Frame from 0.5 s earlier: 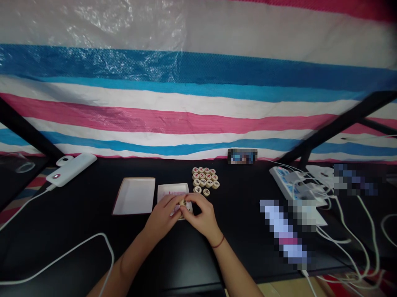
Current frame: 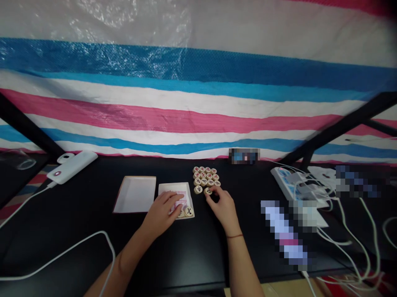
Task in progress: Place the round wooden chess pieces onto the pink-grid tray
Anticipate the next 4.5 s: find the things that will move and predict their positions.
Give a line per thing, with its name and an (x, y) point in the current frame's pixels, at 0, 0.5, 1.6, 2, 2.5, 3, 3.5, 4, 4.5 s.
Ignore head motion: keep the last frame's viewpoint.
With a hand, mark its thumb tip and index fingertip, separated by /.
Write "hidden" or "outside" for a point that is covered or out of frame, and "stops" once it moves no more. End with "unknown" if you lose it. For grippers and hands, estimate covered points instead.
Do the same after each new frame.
round wooden chess piece: (189, 211) (189, 211) (187, 212) (190, 205) (212, 192) (211, 192) (210, 191) (210, 191) hidden
round wooden chess piece: (181, 213) (181, 213) (178, 213) (183, 201) (173, 192) (175, 195) (182, 202) (216, 188) (212, 190)
left hand: (179, 204)/(184, 197) (178, 204)/(183, 199) (176, 214)/(178, 214) (180, 203)/(181, 199) (172, 196)/(173, 188) (177, 200)/(176, 191) (181, 206)/(185, 196) stops
right hand: (208, 194)/(209, 192) (205, 192)/(207, 192) (187, 200)/(186, 210) (186, 207)/(183, 199) (212, 192)/(213, 194) (210, 194)/(212, 193) (186, 205)/(186, 201) (213, 191)/(215, 187) (210, 193)/(214, 190)

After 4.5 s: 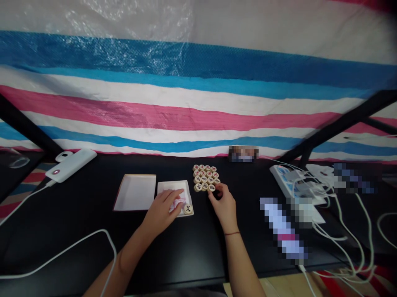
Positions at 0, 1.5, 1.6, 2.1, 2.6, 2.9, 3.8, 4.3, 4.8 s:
round wooden chess piece: (188, 209) (187, 209) (187, 209) (189, 197) (217, 190) (220, 190) hidden hidden hidden
round wooden chess piece: hidden hidden hidden (181, 196) (179, 196) (182, 199) (221, 188) (218, 188) (217, 188)
left hand: (179, 202)/(184, 192) (187, 212)/(187, 209) (186, 211)/(187, 210) (182, 198)/(180, 197) (181, 199)/(181, 193) (181, 201)/(182, 195) (179, 201)/(182, 197) stops
right hand: (210, 190)/(214, 187) (188, 198)/(183, 201) (189, 197)/(183, 199) (192, 199)/(189, 190) (220, 189)/(219, 188) (190, 205)/(186, 197) (220, 190)/(222, 187) (218, 192)/(218, 189) (217, 193)/(218, 188)

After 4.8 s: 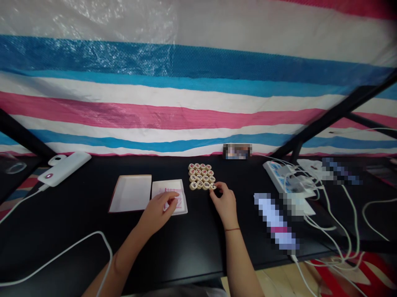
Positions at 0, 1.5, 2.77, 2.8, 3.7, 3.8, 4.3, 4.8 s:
white square box tray: (169, 197) (168, 195) (172, 180) (172, 180) (172, 177) stops
red-edged box lid: (131, 193) (131, 193) (136, 188) (136, 188) (139, 184) (140, 183) (139, 179) (139, 179)
folded pink-grid sheet: (172, 199) (173, 197) (208, 209) (208, 209) (211, 206) (209, 206) (205, 204) (204, 205)
left hand: (175, 200)/(179, 198) (178, 213)/(177, 207) (168, 194)/(166, 193) (168, 193)/(167, 192) (163, 193)/(162, 192) (164, 192)/(161, 192) (162, 188)/(159, 187) (166, 193)/(165, 192)
right hand: (212, 190)/(213, 186) (187, 192)/(182, 191) (209, 213)/(206, 203) (209, 213)/(207, 203) (210, 209)/(207, 202) (207, 210)/(205, 201) (202, 208)/(200, 199) (194, 205)/(190, 203)

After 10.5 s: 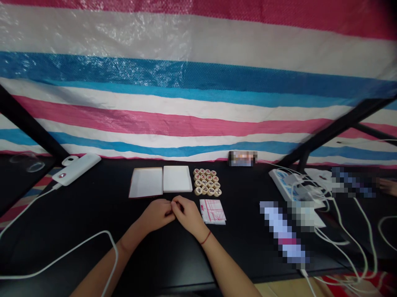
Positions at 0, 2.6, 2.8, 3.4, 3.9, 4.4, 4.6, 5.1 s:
round wooden chess piece: hidden hidden hidden hidden hidden (174, 184) (185, 179) (182, 185)
right hand: (174, 203)/(171, 207) (190, 174)/(192, 168) (189, 172)/(191, 171) (191, 171)/(190, 169) (187, 169)/(185, 166) (170, 183)/(170, 179) (185, 175)/(185, 174) (182, 179)/(181, 179)

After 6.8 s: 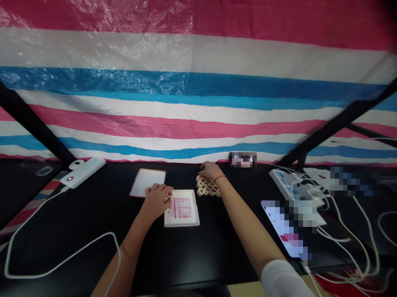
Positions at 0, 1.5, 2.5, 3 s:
round wooden chess piece: (203, 167) (181, 195) (176, 197) (176, 198)
round wooden chess piece: hidden (210, 173) (209, 171) (207, 165)
left hand: (167, 198)/(173, 191) (176, 199)/(176, 193) stops
right hand: (201, 174)/(201, 170) (183, 198)/(176, 192) (208, 171)/(208, 168) (205, 169)/(205, 165)

